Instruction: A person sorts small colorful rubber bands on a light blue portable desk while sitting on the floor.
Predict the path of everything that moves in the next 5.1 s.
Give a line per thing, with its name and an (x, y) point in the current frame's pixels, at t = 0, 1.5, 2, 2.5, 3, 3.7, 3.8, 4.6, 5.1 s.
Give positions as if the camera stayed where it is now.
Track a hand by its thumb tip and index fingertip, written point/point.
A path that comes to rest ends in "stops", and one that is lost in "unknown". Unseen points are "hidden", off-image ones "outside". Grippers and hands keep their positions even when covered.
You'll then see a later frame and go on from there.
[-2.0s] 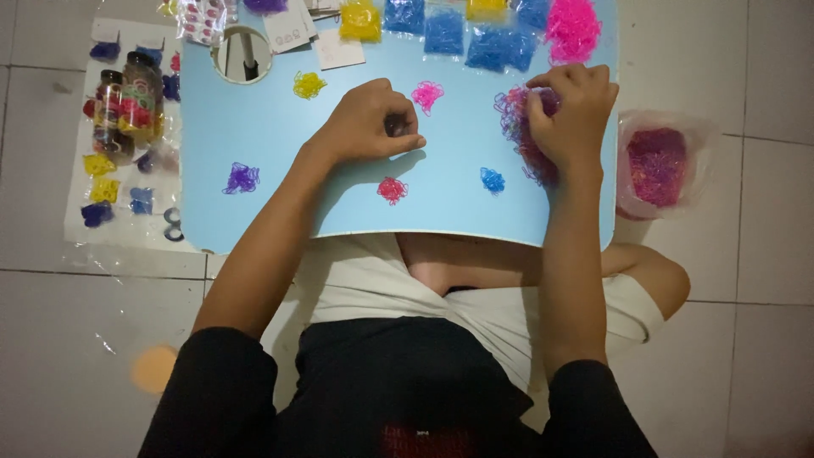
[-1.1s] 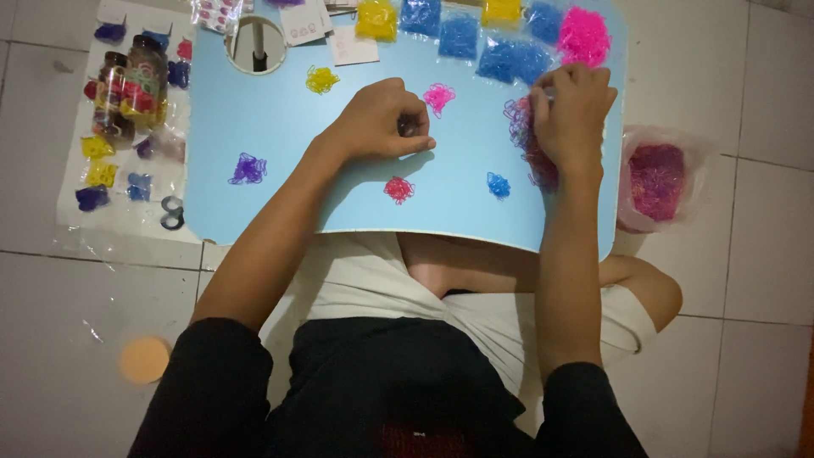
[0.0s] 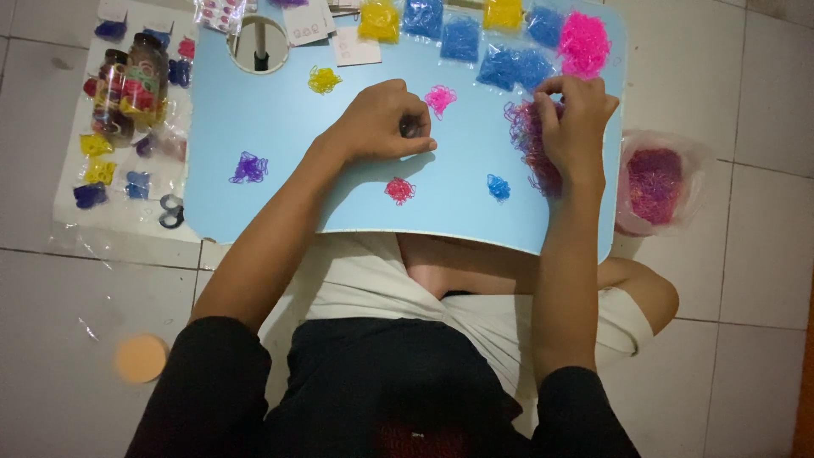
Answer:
left hand: (430, 145)/(418, 139) (416, 105)/(418, 85) (421, 106)/(419, 90) stops
right hand: (539, 98)/(540, 93) (428, 106)/(423, 91) (432, 113)/(431, 87) (569, 198)/(564, 183) (537, 184)/(545, 177) (564, 206)/(561, 193) (558, 204)/(555, 191) (544, 199)/(549, 191) (570, 203)/(567, 194)

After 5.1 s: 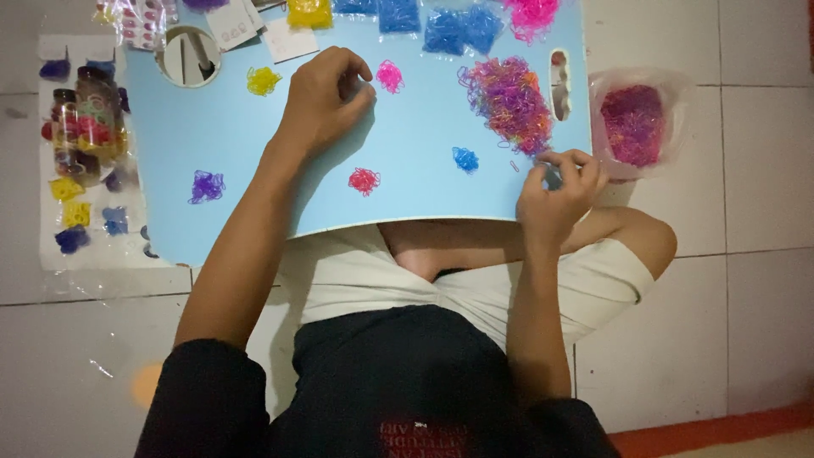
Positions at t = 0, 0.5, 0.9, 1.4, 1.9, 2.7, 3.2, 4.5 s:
right hand: (543, 167)/(538, 158) (520, 165)/(518, 158) (521, 168)/(516, 157) (524, 164)/(527, 144) (521, 160)/(522, 151) (535, 163)/(537, 157) (528, 165)/(531, 152) (472, 166)/(472, 153)

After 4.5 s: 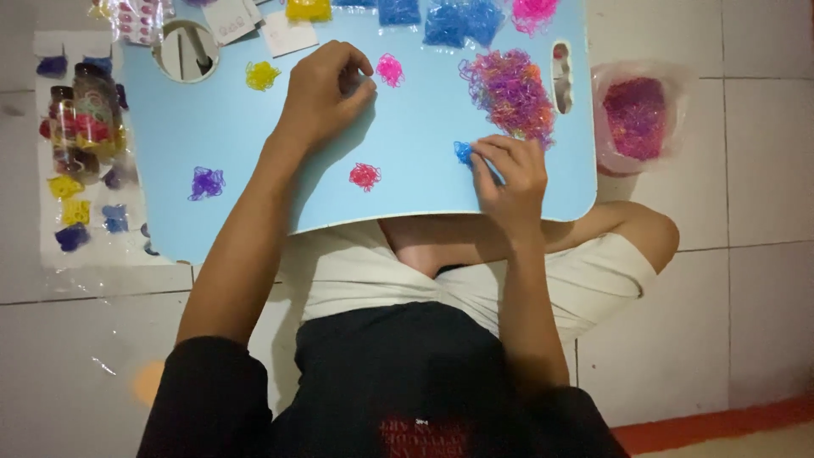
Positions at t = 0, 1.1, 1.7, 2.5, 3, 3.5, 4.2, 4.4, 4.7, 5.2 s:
left hand: (367, 88)/(366, 74) (369, 91)/(366, 77) (364, 103)/(365, 90) (358, 174)/(358, 158) (376, 180)/(372, 168) (374, 181)/(371, 153) (378, 191)/(377, 169) (373, 184)/(374, 173) (332, 164)/(336, 168) (197, 164)/(199, 168)
right hand: (475, 158)/(475, 144) (444, 160)/(447, 125) (513, 169)/(514, 162) (375, 160)/(378, 157) (475, 160)/(476, 153) (498, 144)/(498, 142) (393, 172)/(389, 180) (370, 179)/(368, 182) (365, 185)/(372, 174) (371, 179)/(379, 171)

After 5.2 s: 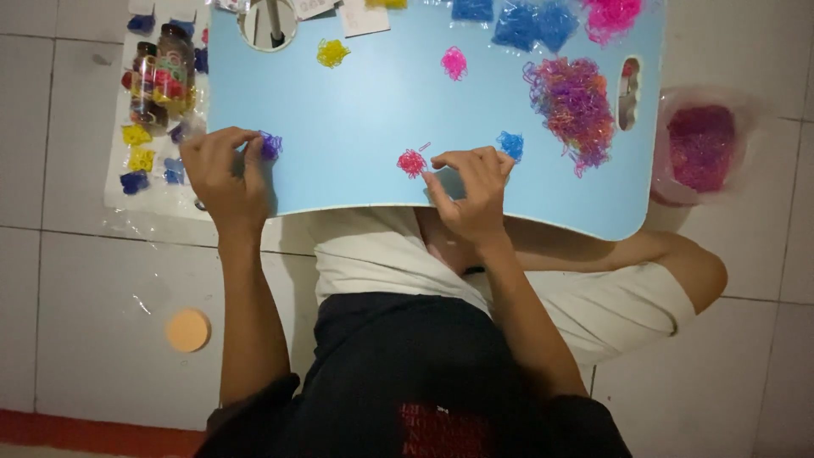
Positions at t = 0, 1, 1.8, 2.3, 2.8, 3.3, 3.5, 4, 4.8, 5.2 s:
left hand: (258, 131)/(259, 136) (301, 135)/(290, 120) (388, 125)/(382, 117) (388, 126)/(381, 119) (388, 126)/(381, 119) (388, 126)/(381, 119) (387, 129)/(379, 120) (387, 127)/(379, 119) (401, 158)/(402, 155) (348, 94)/(346, 95)
right hand: (420, 169)/(429, 162) (430, 165)/(435, 160) (575, 151)/(579, 147) (578, 153)/(582, 150) (602, 153)/(603, 147) (609, 154)/(608, 147) (593, 155)/(605, 150) (589, 157)/(590, 155) (414, 155)/(416, 155) (450, 145)/(436, 125)

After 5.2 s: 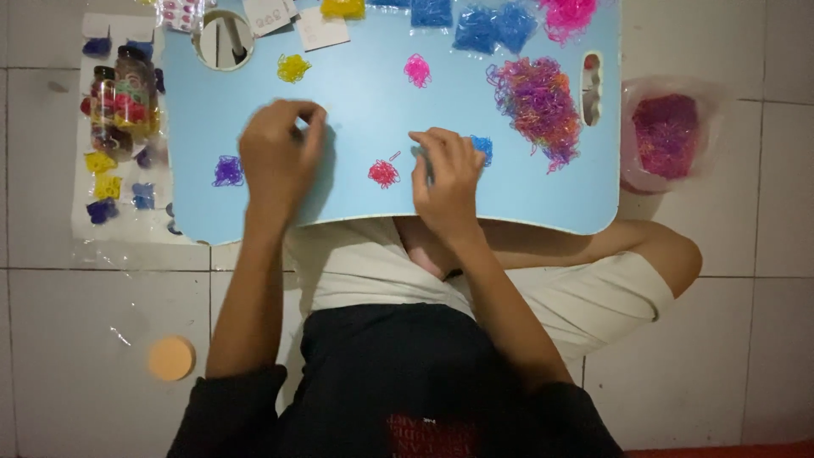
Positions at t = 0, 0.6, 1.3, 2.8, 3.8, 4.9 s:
left hand: (319, 112)/(317, 113) (279, 60)/(279, 50) (358, 103)/(356, 96) (354, 104)/(355, 101) stops
right hand: (423, 155)/(407, 136) (402, 165)/(393, 160) (362, 186)/(355, 170) (547, 163)/(562, 164) (567, 159)/(572, 155) (572, 162)/(569, 157)

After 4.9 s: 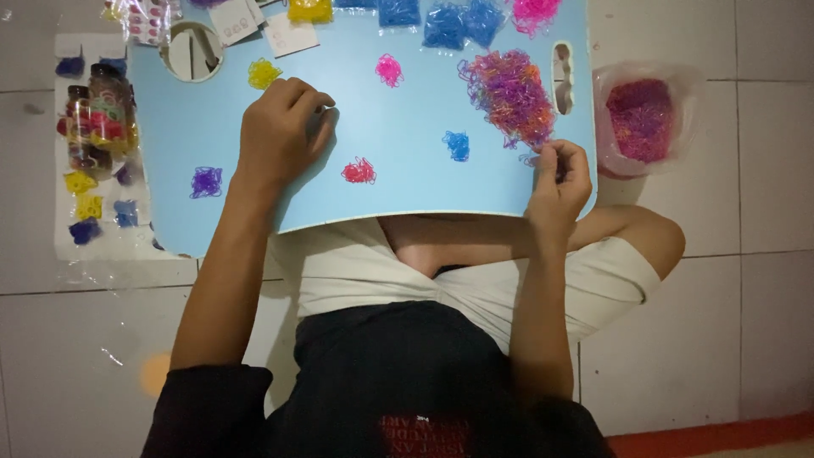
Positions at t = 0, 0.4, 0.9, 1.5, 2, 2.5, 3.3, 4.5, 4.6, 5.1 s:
blue rubber band: (525, 159) (525, 159) (525, 159) (525, 159) (525, 159) (525, 159) (525, 159) (520, 155) (520, 154) (470, 136)
pink rubber band: hidden hidden (548, 144) (523, 147) (476, 116) (387, 60) hidden hidden hidden hidden
right hand: (547, 152)/(544, 148) (544, 149)/(541, 147) (548, 150)/(549, 146) (530, 158)/(531, 151) (479, 124)/(482, 115) (397, 64)/(392, 58) (376, 84)/(370, 68) (522, 159)/(522, 157) (522, 153)/(521, 155) (478, 147)/(470, 130)

